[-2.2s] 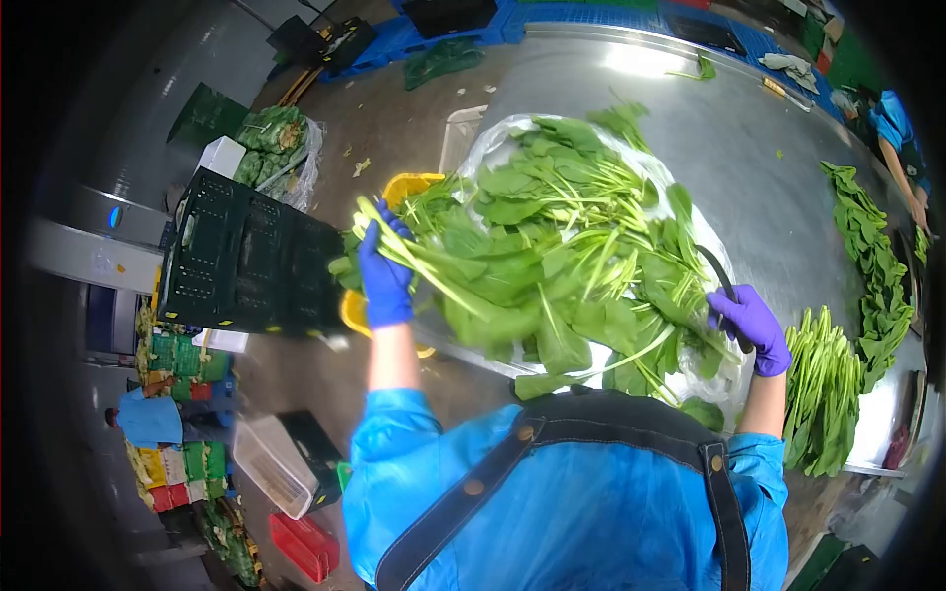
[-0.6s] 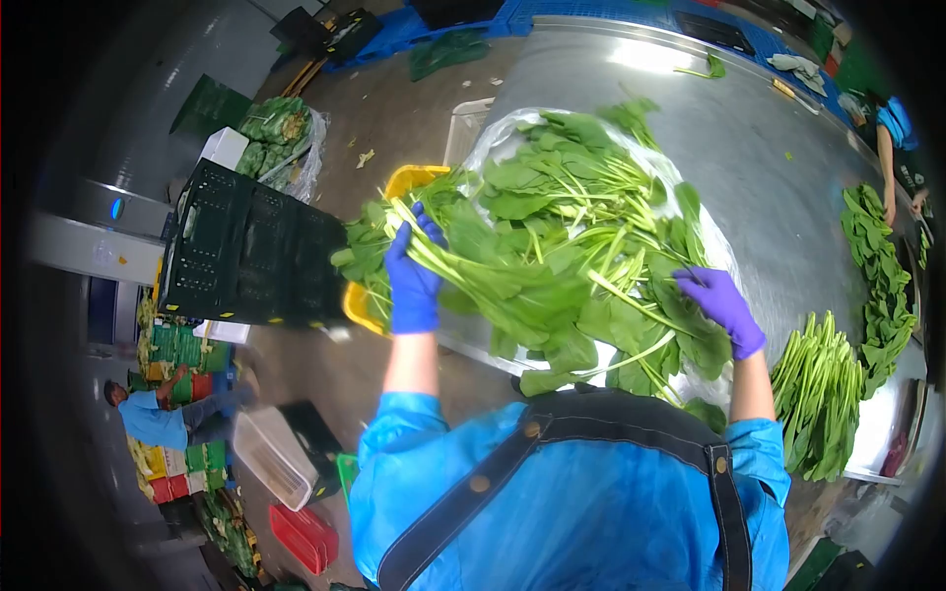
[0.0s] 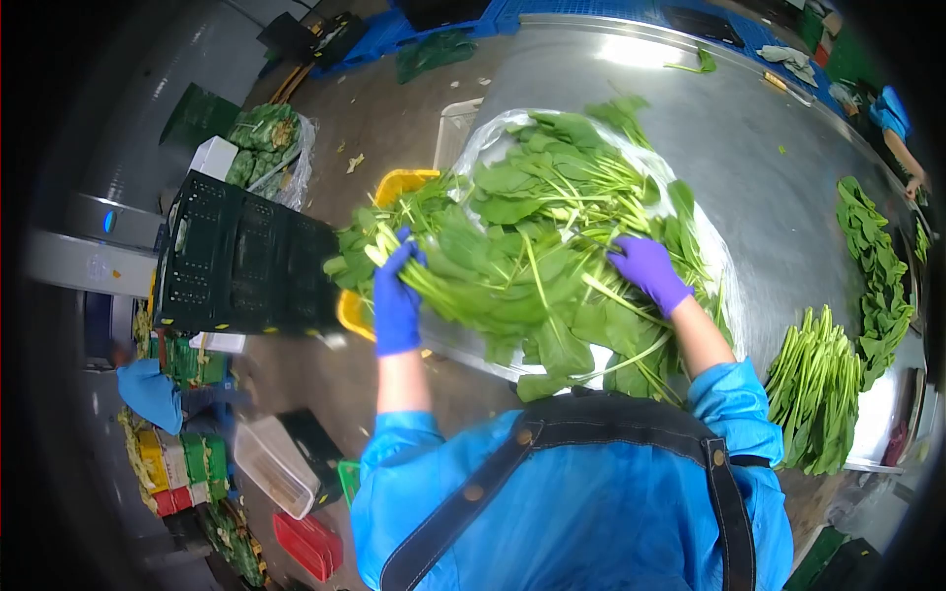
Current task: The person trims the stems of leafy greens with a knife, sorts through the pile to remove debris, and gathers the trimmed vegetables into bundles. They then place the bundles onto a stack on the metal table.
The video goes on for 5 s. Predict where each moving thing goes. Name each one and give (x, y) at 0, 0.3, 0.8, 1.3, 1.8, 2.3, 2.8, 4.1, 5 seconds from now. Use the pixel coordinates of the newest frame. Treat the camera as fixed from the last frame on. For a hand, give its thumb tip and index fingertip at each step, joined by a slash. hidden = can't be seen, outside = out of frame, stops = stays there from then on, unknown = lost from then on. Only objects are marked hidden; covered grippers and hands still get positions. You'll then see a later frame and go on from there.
curved dark-bladed knife: (621, 245) (617, 231) (616, 212) (667, 232) (599, 252) (615, 245) (618, 247) (612, 231) (582, 244)
bunch of leafy greens: (458, 290) (458, 287) (471, 268) (573, 266) (547, 293) (547, 290) (553, 294) (490, 283) (498, 289)
left hand: (404, 248)/(405, 232) (471, 267)/(463, 250) (497, 270)/(480, 249) (578, 301)/(581, 253) (560, 312)/(561, 278) (556, 303)/(555, 274) (554, 290)/(539, 240) (446, 251)/(456, 222) (486, 255)/(487, 235)
right hand: (606, 256)/(611, 246) (613, 236)/(612, 229) (602, 223)/(605, 212) (638, 248)/(638, 207) (607, 248)/(589, 209) (581, 258)/(569, 244) (593, 248)/(576, 248) (606, 248)/(615, 256) (571, 257)/(582, 260)

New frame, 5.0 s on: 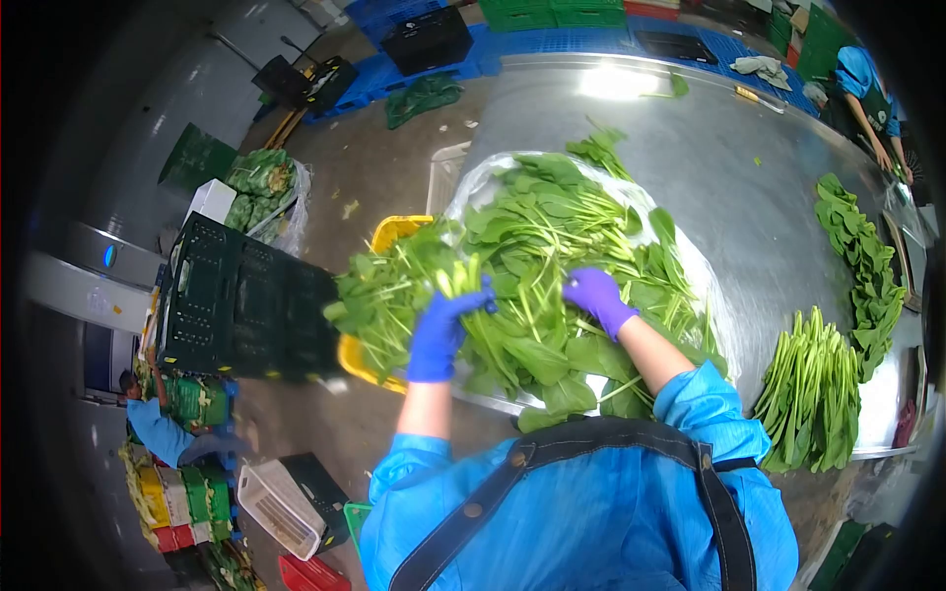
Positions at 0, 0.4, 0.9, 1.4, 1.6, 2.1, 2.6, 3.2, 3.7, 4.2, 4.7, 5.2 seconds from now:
curved dark-bladed knife: (569, 278) (580, 274) (612, 302) (581, 316) (625, 298) (658, 308) (641, 288) (800, 349) (829, 405) (794, 336) (711, 324) (668, 344)
bunch of leafy greens: (491, 325) (475, 321) (545, 322) (574, 359) (567, 334) (465, 318) (559, 321) (781, 375) (805, 389) (800, 378) (801, 377) hidden
bunch of leafy greens: hidden hidden hidden hidden hidden hidden hidden hidden hidden (551, 335) (563, 334) (593, 334)
left hand: (478, 294)/(478, 275) (484, 303)/(485, 283) (545, 337)/(557, 290) (571, 374)/(575, 343) (561, 354)/(563, 323) (425, 317)/(412, 268) (528, 270)/(543, 226) (700, 300)/(689, 260) (651, 378)/(662, 335) (529, 377)/(547, 368) (546, 315)/(541, 307) (591, 343)/(599, 319)
right hand: (559, 291)/(570, 293) (565, 307)/(571, 304) (589, 327)/(586, 308) (604, 324)/(583, 270) (625, 303)/(613, 271) (644, 321)/(641, 299) (607, 314)/(609, 262) (766, 370)/(771, 345) (812, 405)/(838, 388) (787, 342)/(799, 320) (706, 332)/(709, 309) (662, 350)/(662, 330)

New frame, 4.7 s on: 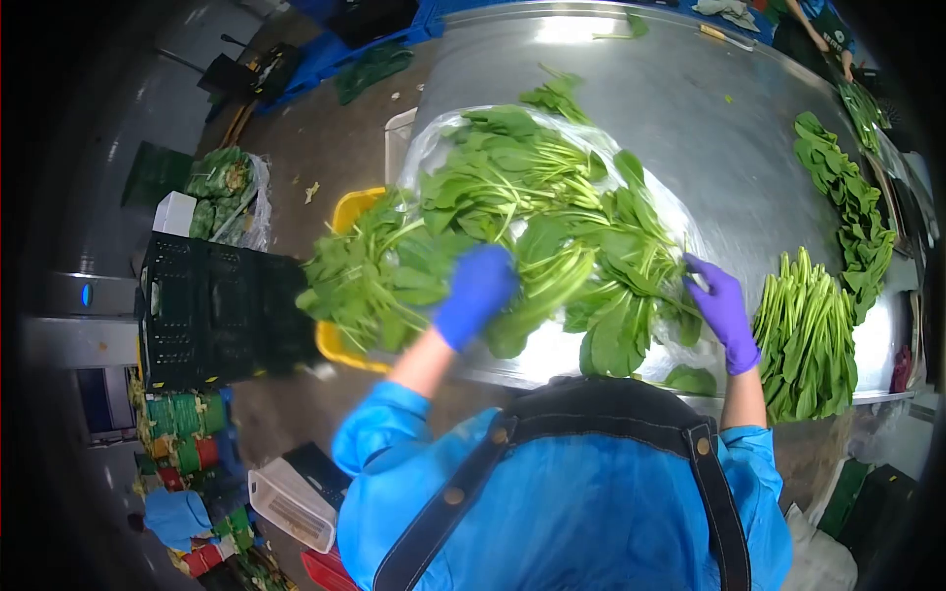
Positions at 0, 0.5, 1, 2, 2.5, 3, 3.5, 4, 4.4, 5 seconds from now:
curved dark-bladed knife: (692, 273) (646, 297) (613, 306) (627, 307) (611, 297) (616, 251) (584, 253) (646, 275) (659, 280) (620, 288)
bunch of leafy greens: (532, 295) (563, 293) (570, 311) (574, 336) (547, 342) (503, 292) (463, 299) (459, 308) (558, 320) (546, 317)
left hand: (511, 277)/(505, 269) (563, 302)/(569, 276) (580, 320)/(576, 296) (579, 348)/(577, 327) (490, 273)/(470, 250) (454, 261)/(477, 236) (391, 262)/(414, 233) (485, 279)/(486, 262) (576, 315)/(579, 292) (558, 311)/(565, 289)
right hand: (687, 282)/(688, 257) (640, 305)/(638, 283) (599, 313)/(593, 290) (594, 337)/(589, 329) (584, 313)/(581, 303) (602, 266)/(594, 253) (585, 261)/(580, 251) (625, 271)/(613, 276) (641, 262)/(628, 262) (616, 291)/(607, 262)

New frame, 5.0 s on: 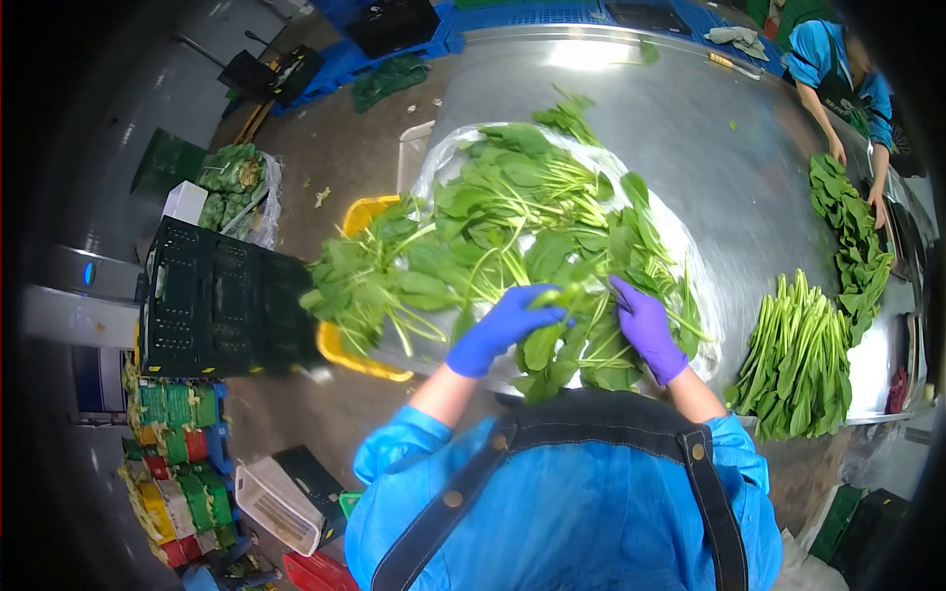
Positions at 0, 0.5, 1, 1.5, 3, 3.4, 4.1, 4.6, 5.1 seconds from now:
curved dark-bladed knife: (621, 300) (608, 286) (641, 279) (598, 261) (583, 265) (596, 263) (553, 265) (609, 220) (625, 199)
bunch of leafy greens: (550, 322) (557, 321) (511, 295) (466, 292) (510, 310) (476, 299) (501, 292) (497, 297) (510, 317)
left hand: (561, 316)/(569, 297) (569, 314)/(563, 299) (520, 306)/(524, 281) (494, 272)/(497, 254) (519, 312)/(520, 298) (484, 284)/(472, 260) (508, 258)/(505, 258) (459, 252)/(475, 253) (488, 271)/(494, 260)
right hand: (617, 303)/(610, 275) (583, 307)/(585, 271) (611, 285)/(616, 280) (583, 278)/(576, 270) (564, 284)/(557, 273) (567, 282)/(563, 277) (538, 292)/(534, 262) (593, 230)/(598, 215) (614, 204)/(616, 206)

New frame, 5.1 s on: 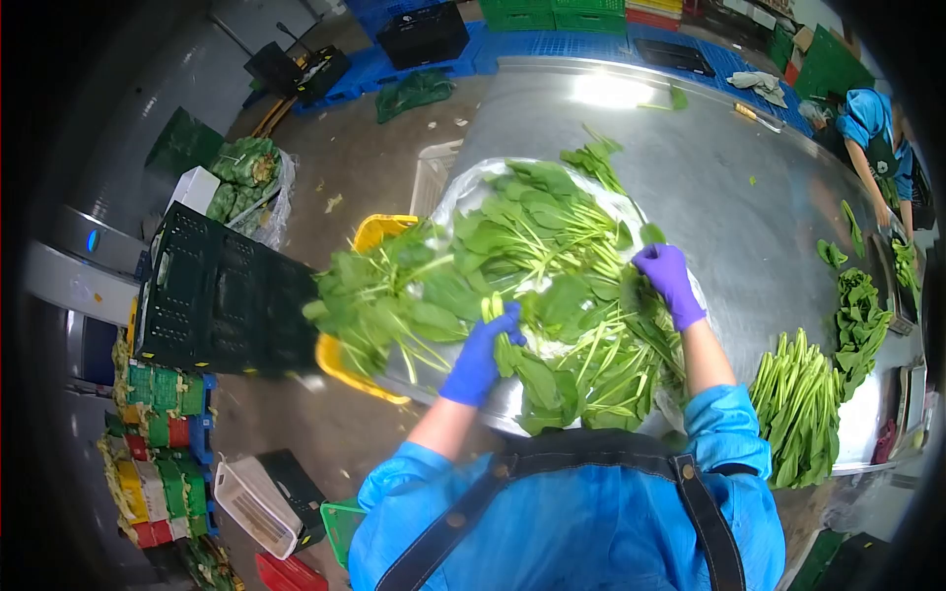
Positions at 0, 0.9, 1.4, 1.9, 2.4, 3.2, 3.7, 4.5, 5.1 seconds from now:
curved dark-bladed knife: (646, 254) (534, 234) (538, 197) (596, 199) (650, 217) (651, 345) (658, 346) (607, 375) (599, 319)
bunch of leafy greens: (526, 363) (526, 368) (527, 300) (576, 290) (534, 373) (579, 391) (559, 372) (556, 388) (533, 373)
loose clump of leafy greens: (547, 229) (526, 221) (509, 208) (533, 205) (588, 301) (588, 301) (588, 301) (588, 301) hidden
left hand: (510, 317)/(515, 305) (515, 330)/(522, 324) (514, 260)/(514, 255) (581, 258)/(582, 238) (543, 346)/(543, 317) (601, 376)/(611, 352) (599, 388)/(609, 371) (556, 392)/(554, 369) (539, 353)/(539, 330)
right hand: (635, 259)/(636, 260) (548, 248)/(548, 218) (527, 215)/(543, 190) (577, 206)/(577, 200) (637, 230)/(642, 209) (630, 370)/(628, 360) (639, 355)/(633, 344) (607, 384)/(593, 361) (562, 336)/(564, 344)

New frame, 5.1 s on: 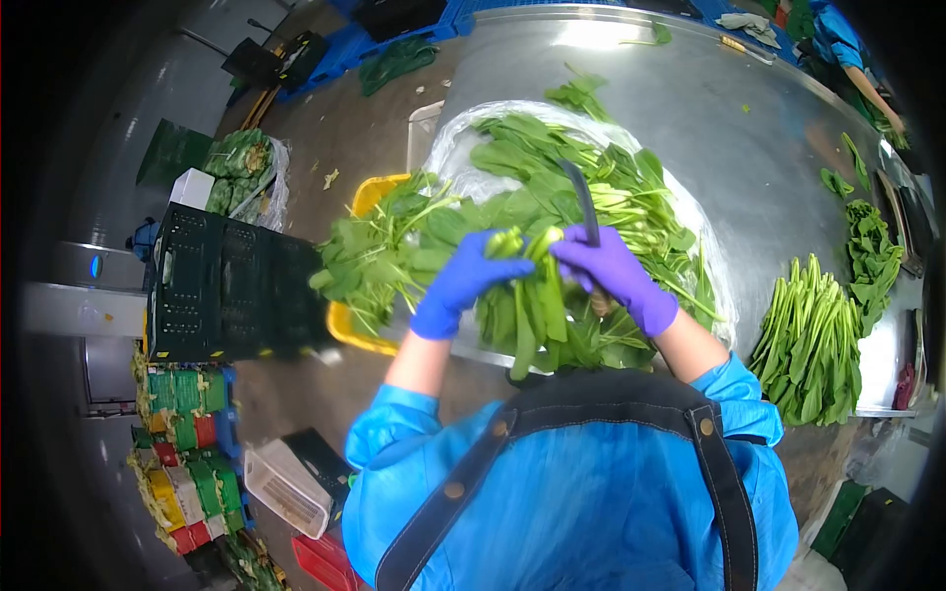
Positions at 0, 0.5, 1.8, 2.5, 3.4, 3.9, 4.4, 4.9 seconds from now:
curved dark-bladed knife: (591, 229) (642, 210) (595, 247) (663, 209) (676, 262) (622, 268) (619, 263) (628, 244)
bunch of leafy greens: (529, 293) (502, 270) (509, 287) (487, 298) (510, 300) (558, 309) (548, 316) (518, 295)
left hand: (533, 270)/(532, 250) (447, 227)/(453, 203) (468, 255)/(469, 227) (488, 262)/(483, 237) (526, 281)/(517, 262) (580, 313)/(579, 273) (565, 317)/(566, 284) (524, 281)/(512, 260)
right hand: (554, 249)/(558, 260) (610, 213)/(593, 212) (570, 275)/(563, 258) (655, 209)/(657, 194) (659, 291)/(655, 284) (618, 270)/(607, 243) (603, 279)/(591, 251) (604, 256)/(613, 265)

